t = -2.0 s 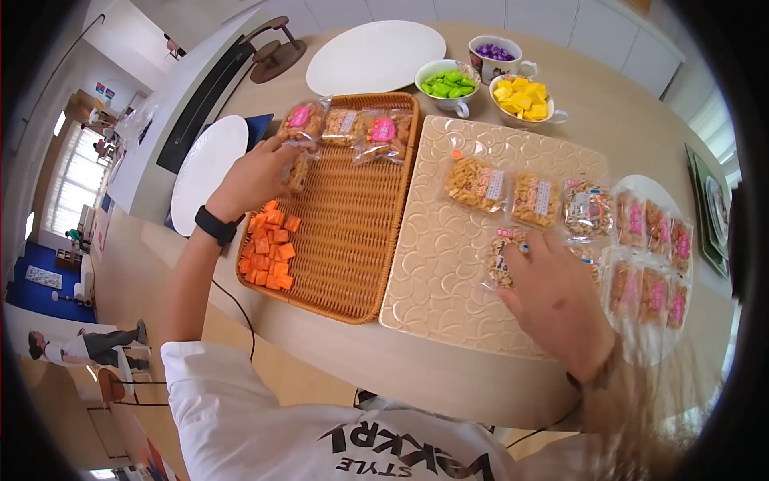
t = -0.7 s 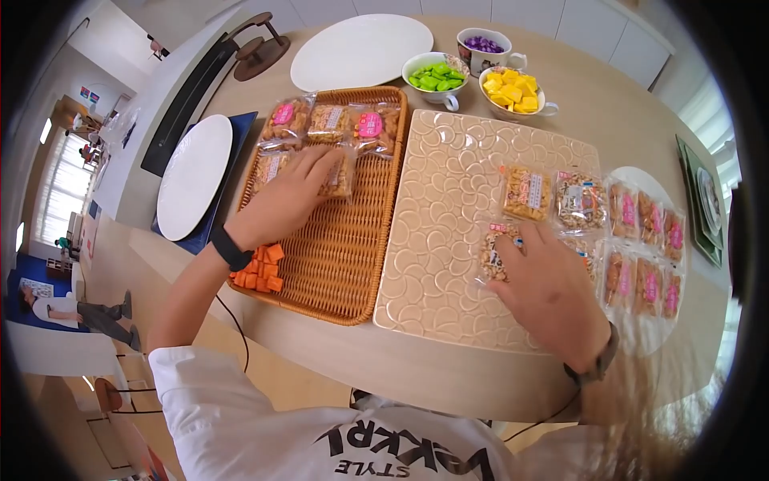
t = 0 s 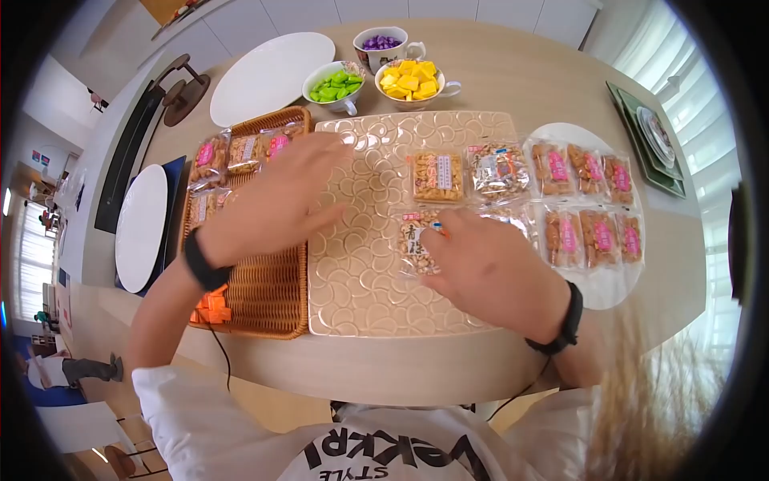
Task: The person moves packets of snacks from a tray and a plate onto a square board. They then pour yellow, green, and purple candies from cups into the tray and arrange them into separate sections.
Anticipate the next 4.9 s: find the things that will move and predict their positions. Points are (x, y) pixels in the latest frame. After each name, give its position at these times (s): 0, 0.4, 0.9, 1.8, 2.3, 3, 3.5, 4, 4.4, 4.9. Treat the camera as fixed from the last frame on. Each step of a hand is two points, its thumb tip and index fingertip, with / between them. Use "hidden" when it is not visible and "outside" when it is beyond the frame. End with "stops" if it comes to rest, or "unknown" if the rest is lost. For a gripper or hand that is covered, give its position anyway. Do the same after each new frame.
square golden snack packet: (436, 177) (433, 171) (275, 189) (278, 201) stops
round puffed grain snack packet: (423, 243) (423, 243) (423, 243) (423, 243) (423, 243) (308, 171) (212, 155) (206, 156) (201, 158) (198, 159)
round puffed grain snack packet: (497, 171) (497, 171) (497, 171) (483, 169) (486, 170) (483, 145) (459, 168) (453, 173) (340, 209) (228, 152)
left hand: (336, 208)/(348, 147) (415, 186)/(425, 149) (274, 222)/(277, 164) (289, 244)/(274, 164) (281, 228)/(283, 149) (302, 204)/(326, 132) (206, 182)/(215, 135) (195, 183)/(202, 128) (197, 199)/(191, 147) (213, 188)/(208, 139)
right hand: (436, 277)/(440, 247) (504, 194)/(492, 142) (493, 203)/(478, 155) (492, 198)/(477, 150) (497, 193)/(482, 148) (495, 176)/(485, 112) (470, 204)/(456, 139) (467, 206)/(451, 142) (363, 242)/(325, 183) (237, 177)/(229, 132)

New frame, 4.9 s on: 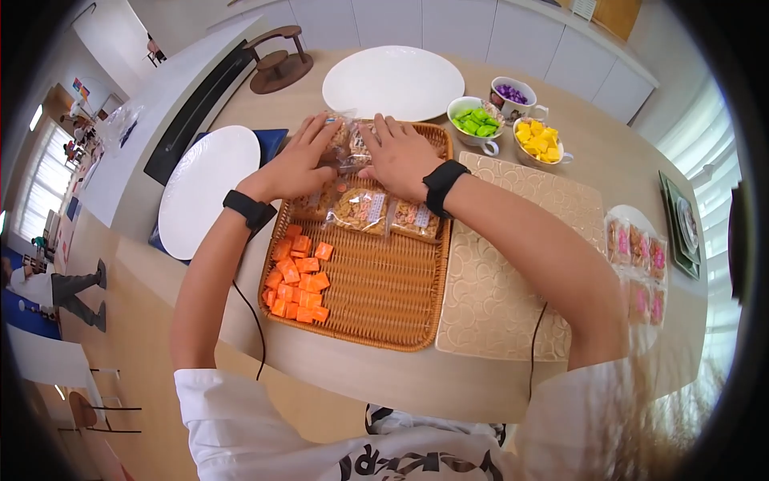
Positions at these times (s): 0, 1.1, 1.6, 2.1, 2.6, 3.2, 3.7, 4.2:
round puffed grain snack packet: hidden (557, 287) (465, 177) (414, 153) (408, 152) (417, 152) stops
pink-label snack packet: hidden (620, 297) hidden hidden hidden (623, 302) (624, 266) (331, 206)
left hand: (327, 175)/(334, 122) (462, 314)/(484, 272) (461, 369)/(481, 318) (464, 365)/(485, 311) (461, 372)/(488, 321) (454, 366)/(480, 319) (476, 353)/(484, 307) (466, 354)/(470, 323)
right hand: (359, 173)/(362, 124) (553, 319)/(558, 275) (481, 204)/(477, 156) (431, 178)/(417, 128) (413, 184)/(415, 134) (621, 317)/(618, 289) (633, 287)/(625, 261) (366, 225)/(338, 201)

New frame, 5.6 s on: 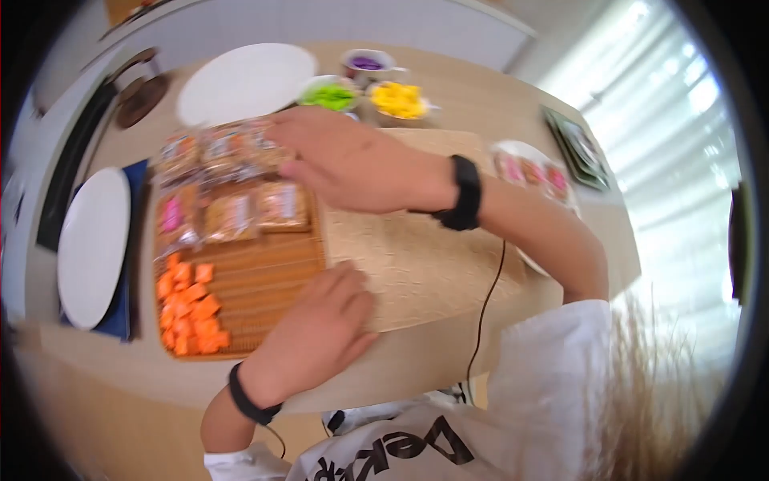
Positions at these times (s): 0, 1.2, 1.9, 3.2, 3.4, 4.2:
pink-label snack packet: (511, 168) (514, 180) (522, 223) (237, 218) (232, 215) (225, 211)
pink-label snack packet: (556, 225) (556, 225) (556, 225) (541, 227) (550, 219) (280, 190)
left hand: (375, 343)/(374, 307) (502, 193)/(507, 161) (526, 220)/(499, 192) (264, 260)/(237, 187) (262, 247)/(226, 180) (221, 217)/(190, 180)
right hand: (290, 168)/(283, 142) (545, 257)/(539, 220) (549, 257)/(541, 222) (552, 251)/(541, 218) (565, 239)/(555, 214) (291, 235)/(271, 192)

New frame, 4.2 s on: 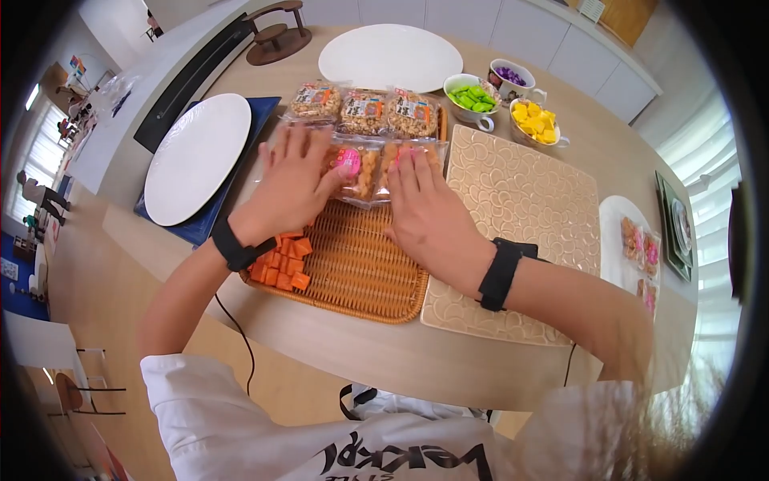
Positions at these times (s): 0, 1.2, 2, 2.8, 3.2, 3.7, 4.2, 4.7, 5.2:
pink-label snack packet: (632, 239) (632, 239) hidden (293, 113) (316, 100) (322, 98) (330, 100) (324, 97) (318, 90)
pink-label snack packet: (648, 297) (646, 295) (620, 320) (620, 274) (564, 261) (371, 86) (367, 101) stops
left hand: (345, 172)/(322, 128) (548, 275)/(554, 214) (636, 295)/(642, 246) (280, 139)/(296, 86) (297, 122)/(322, 77) (316, 134)/(328, 75) (316, 115)/(342, 73) (311, 128)/(334, 76) (326, 247)/(346, 162)
right hand: (406, 211)/(401, 165) (636, 312)/(645, 289) (615, 348)/(624, 317) (633, 299)/(637, 273) (584, 294)/(587, 255) (368, 117)/(358, 95) (364, 141)/(359, 101) (393, 131)/(401, 84) (644, 271)/(649, 233)

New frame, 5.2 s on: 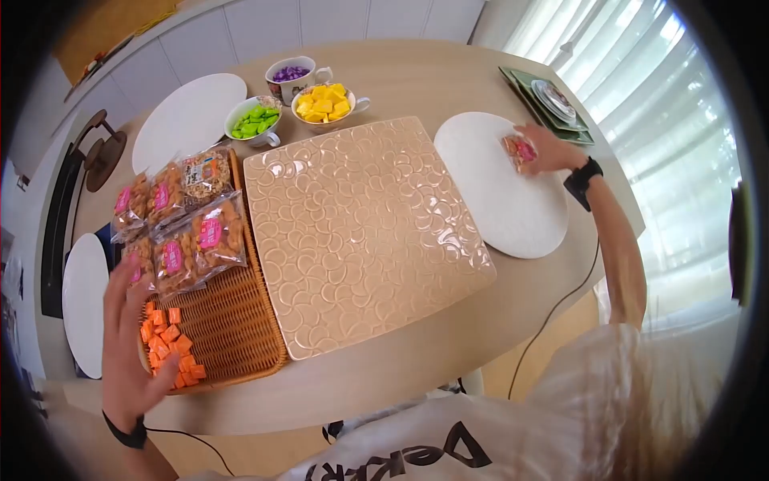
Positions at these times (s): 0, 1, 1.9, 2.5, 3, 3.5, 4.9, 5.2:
pink-label snack packet: (520, 150) (314, 149) (179, 185) (179, 178) (118, 287) (117, 269) (132, 271) (132, 271)
left hand: (172, 347)/(144, 274) (241, 341)/(221, 285) (219, 341)/(190, 290) (217, 336)/(187, 291) (223, 343)/(201, 299) (134, 272)/(119, 283) (152, 220)/(122, 188) (151, 222)/(117, 188)
right hand: (530, 167)/(515, 129) (354, 166)/(328, 131) (191, 210)/(175, 170) (193, 192)/(193, 169) (141, 303)/(130, 287) (169, 251)/(165, 234) (339, 85)/(349, 81) (347, 98)/(358, 107)

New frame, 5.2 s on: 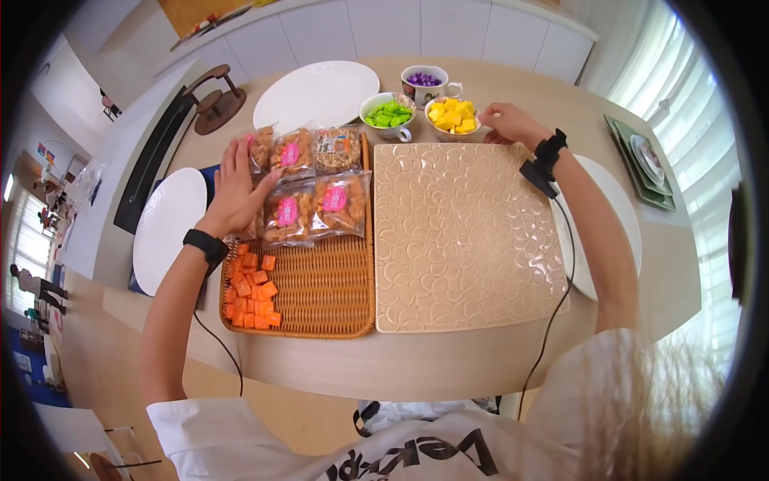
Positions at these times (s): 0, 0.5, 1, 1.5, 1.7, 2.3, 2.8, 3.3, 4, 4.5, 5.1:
floral cup for yellow candies: (453, 119) (452, 118) (442, 114) (320, 262) (324, 270) (326, 279) (328, 284) (307, 286) (292, 289) (293, 284) (290, 278)
yellow wrapped candies: (453, 115) (452, 114) (437, 113) (310, 264) (315, 271) (321, 279) (325, 284) (306, 285) (268, 285) (262, 287) (268, 289)
orange wrapped candies: (250, 289) (250, 289) (250, 289) (263, 305) (261, 306) (257, 303) (257, 304) (240, 288) (233, 297) stops
left hand: (273, 174)/(243, 135) (245, 192)/(206, 139) (262, 311)/(264, 278) (265, 295)/(267, 281) (263, 289)/(264, 283) (260, 287)/(257, 266) (261, 287)/(257, 256) (274, 322)/(274, 293) (261, 321)/(257, 288) (254, 321)/(243, 272) (257, 321)/(243, 260)
right hand: (475, 116)/(482, 127) (476, 115)/(483, 130) (485, 108)/(499, 134) (354, 246)/(379, 276) (355, 255)/(378, 283) (357, 267)/(382, 295) (358, 274)/(386, 301) (326, 272)/(359, 288) (278, 276)/(299, 264) (268, 263)/(281, 252) (263, 258)/(287, 243)

